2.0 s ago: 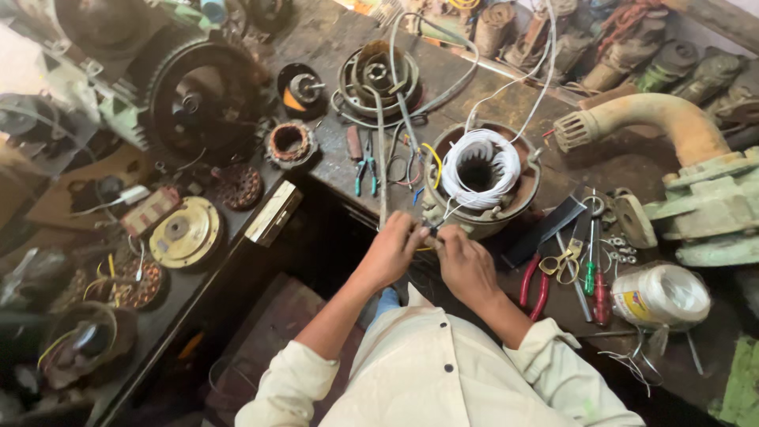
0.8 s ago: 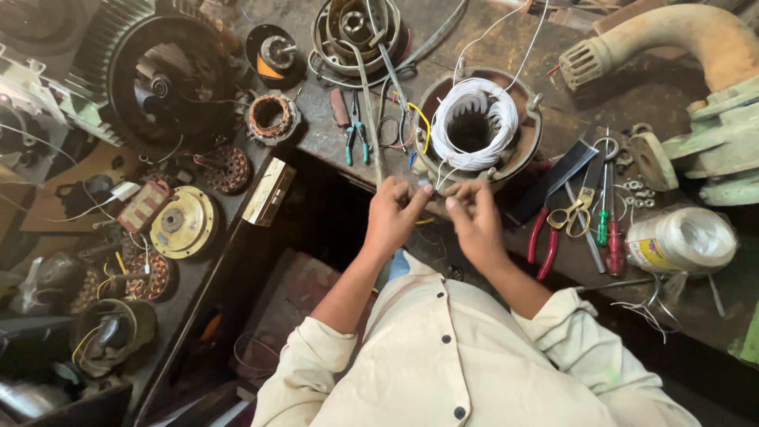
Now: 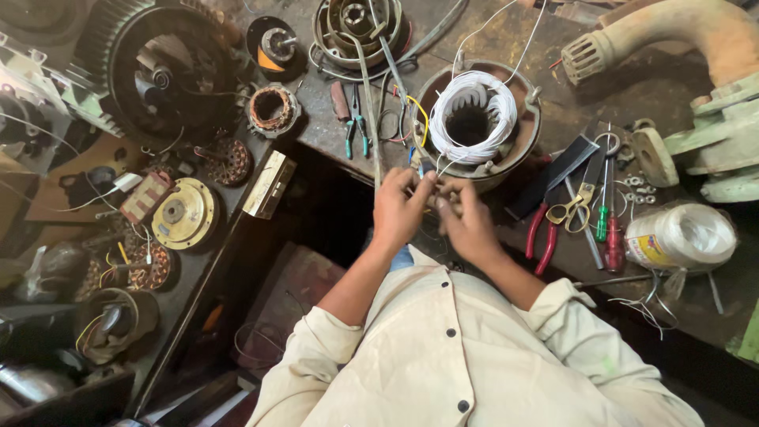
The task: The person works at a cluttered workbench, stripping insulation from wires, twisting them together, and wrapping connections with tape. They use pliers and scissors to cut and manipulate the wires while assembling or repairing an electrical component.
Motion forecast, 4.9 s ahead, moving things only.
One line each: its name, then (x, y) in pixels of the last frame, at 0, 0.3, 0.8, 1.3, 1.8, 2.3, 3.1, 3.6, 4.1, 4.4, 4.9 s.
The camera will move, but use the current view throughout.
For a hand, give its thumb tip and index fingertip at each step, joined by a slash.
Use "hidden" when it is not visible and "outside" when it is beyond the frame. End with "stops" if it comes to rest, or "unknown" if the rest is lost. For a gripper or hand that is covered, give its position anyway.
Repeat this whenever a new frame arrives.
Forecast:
motor stator housing with white winding: (476, 123) (476, 123) (476, 123) (476, 123) (476, 123) (476, 123) (467, 135) (470, 142) (456, 112) stops
grey cable with red, yellow and blue leads: (376, 148) (372, 152) (366, 152) (370, 150) (370, 153) (363, 153) (367, 102) (367, 102) (367, 102) (367, 102) (347, 110)
short yellow wire piece: (423, 115) (423, 115) (423, 115) (423, 115) (423, 115) (423, 115) (423, 115) (423, 115) (423, 115) (417, 139) (268, 104)
left hand: (432, 181)/(416, 195) (424, 193)/(414, 195) (413, 209)/(418, 185) (414, 187)/(409, 180) (419, 183)/(413, 191) (413, 188)/(419, 194) (411, 98)/(409, 83) (449, 84)/(457, 82) (423, 118)/(421, 107) (389, 145)/(401, 129) (362, 146)/(366, 132)
right hand: (441, 206)/(446, 196) (445, 194)/(458, 186) (427, 189)/(424, 176) (420, 200)/(411, 193) (437, 324)/(428, 327) (516, 194)/(517, 178) (504, 188)/(522, 178) (524, 169)/(543, 153) (563, 130)/(561, 110) (506, 220)/(493, 220) (424, 219)/(425, 201)

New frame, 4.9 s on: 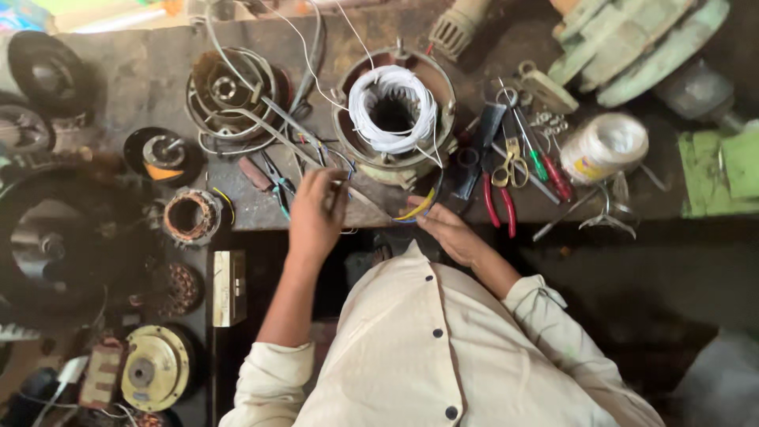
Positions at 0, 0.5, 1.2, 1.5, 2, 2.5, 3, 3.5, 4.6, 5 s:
grey cable with red, yellow and blue leads: (311, 161) (272, 148) (275, 154) (271, 158) (278, 161) (296, 167) (280, 151) (297, 165) (272, 158) (269, 164)
reddish-brown sandpaper piece: (255, 173) (255, 173) (255, 173) (255, 173) (255, 173) (231, 154) (326, 184) (468, 232) (409, 213) (426, 183)
left hand: (343, 186)/(341, 172) (383, 207)/(387, 196) (389, 209)/(391, 206) (387, 200)/(381, 203) (357, 179)/(371, 195) (249, 158)/(233, 163) (318, 214)/(312, 200) (400, 213)/(404, 201) (377, 227)/(382, 202) (373, 223)/(393, 213)
right hand: (421, 218)/(412, 201) (407, 215)/(404, 207) (397, 224)/(400, 223) (391, 226)/(410, 210) (386, 228)/(396, 216) (406, 230)/(416, 219) (378, 229)/(394, 199) (455, 240)/(457, 235) (383, 214)/(400, 197) (411, 185)/(420, 175)

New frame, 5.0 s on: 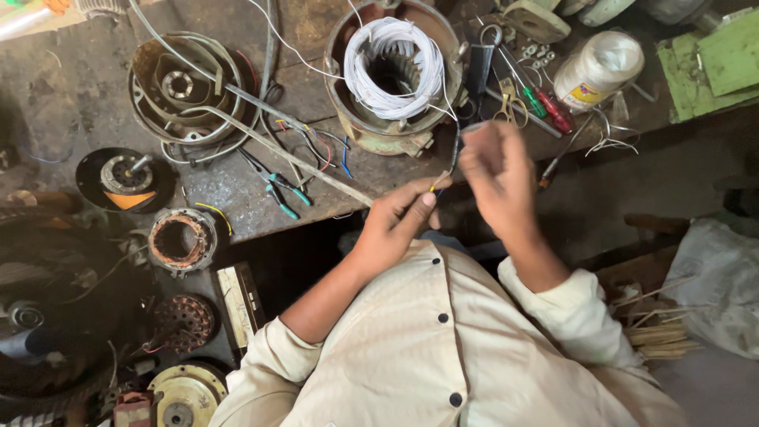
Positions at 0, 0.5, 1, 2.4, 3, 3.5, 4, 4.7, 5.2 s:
grey cable with red, yellow and blue leads: (302, 164) (302, 152) (301, 148) (288, 149) (292, 152) (313, 167) (327, 165) (314, 165) (317, 166)
reddish-brown sandpaper piece: (482, 142) hidden hidden (453, 163) (488, 111) (507, 127) (526, 145) hidden hidden
left hand: (431, 198)/(447, 182) (430, 197)/(439, 204) (428, 189)/(440, 196) (416, 170)/(434, 141) (399, 161)/(435, 146) (412, 171)/(420, 147) (419, 178)/(433, 159) (429, 174)/(432, 148) (428, 174)/(431, 145)
right hand: (467, 148)/(472, 136) (459, 166)/(450, 152) (458, 154)/(450, 145) (450, 134)/(441, 132) (485, 105)/(482, 95) (436, 129)/(433, 118) (482, 126)/(476, 114) (436, 139)/(435, 128) (447, 130)/(442, 124)

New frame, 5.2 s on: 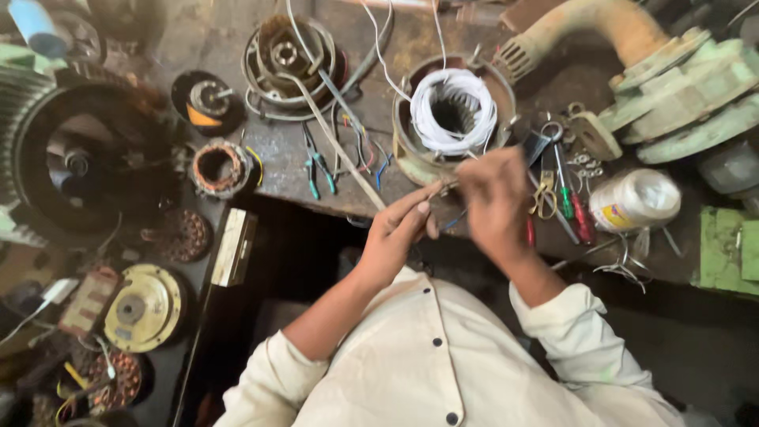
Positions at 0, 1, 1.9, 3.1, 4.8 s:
reddish-brown sandpaper piece: hidden (485, 165) hidden (558, 140) (520, 172)
left hand: (424, 205)/(439, 185) (423, 212)/(438, 195) (431, 219)/(432, 207) (388, 207)/(396, 188) (541, 177)/(563, 141)
right hand: (454, 174)/(451, 163) (475, 161)/(482, 153) (444, 205)/(455, 201) (553, 148)/(564, 130) (406, 225)/(392, 193)

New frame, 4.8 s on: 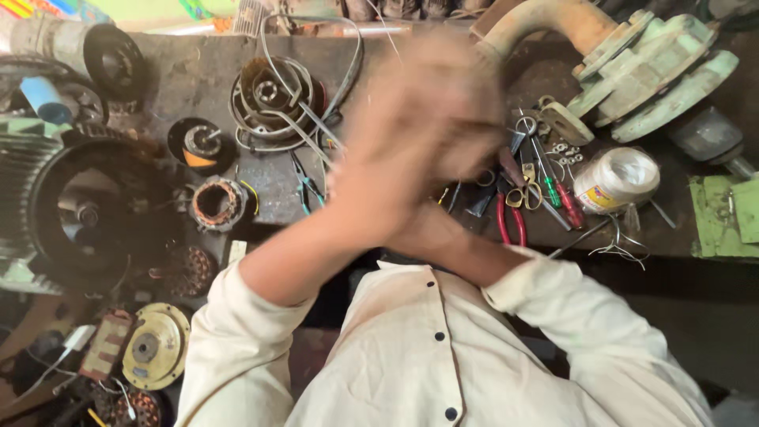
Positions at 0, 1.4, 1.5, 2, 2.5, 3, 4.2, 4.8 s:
grey cable with red, yellow and blue leads: (315, 148) (310, 147) (308, 145) (347, 183) (351, 185) (319, 157) (327, 152) (327, 152)
long white lead wire: hidden (436, 204) (439, 205) (433, 195) (438, 196) hidden (465, 176) (452, 153)
left hand: (457, 140)/(466, 104) (444, 148)/(450, 127) (440, 146)/(444, 131) (434, 144)/(439, 140) (426, 152)/(429, 141) (407, 202)/(420, 195) (387, 142)/(385, 126) (400, 148)/(402, 121)
right hand: (377, 215)/(358, 187) (434, 209)/(415, 194) (458, 211)/(422, 195) (440, 210)/(439, 204) (442, 209)/(443, 209) (431, 214)/(434, 213) (509, 131)/(509, 129) (492, 133)/(507, 133)

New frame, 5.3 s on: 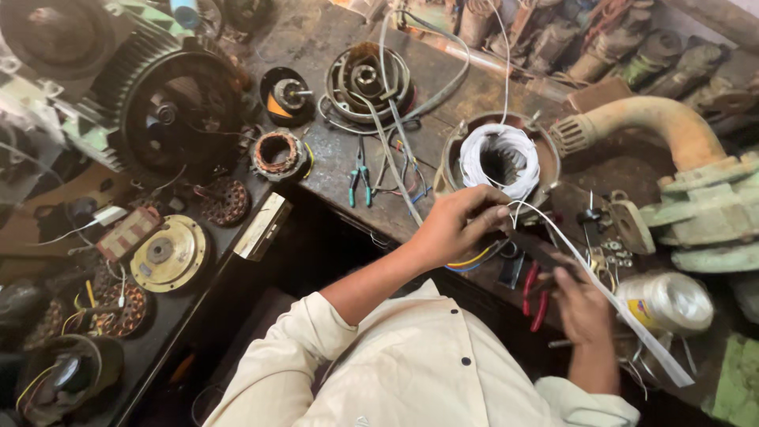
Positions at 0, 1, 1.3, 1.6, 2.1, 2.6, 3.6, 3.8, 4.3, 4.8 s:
long white lead wire: (593, 279) (573, 281) (569, 282) (581, 324) (598, 270) (627, 292) (618, 309) (601, 260) (589, 226) (607, 243)
dark flat knife blade: (540, 251) (527, 205) (521, 209) (521, 231) (518, 225) (513, 218) hidden hidden (518, 239) (514, 245)
left hand: (505, 212)/(504, 202) (507, 210)/(510, 201) (511, 215)/(514, 206) (516, 239)/(506, 235) (474, 216)/(465, 213) (494, 233)/(484, 229) (493, 246)/(479, 239) (500, 239)/(484, 234) (498, 235)/(491, 227) (498, 241)/(493, 233)
right hand: (559, 272)/(559, 258) (525, 236)/(525, 196) (518, 229)/(515, 202) (521, 251)/(518, 230) (722, 331)/(729, 303) (496, 236)/(509, 204) (590, 294)/(591, 257) (542, 290)/(548, 255) (520, 250)/(508, 226) (521, 257)/(511, 237)

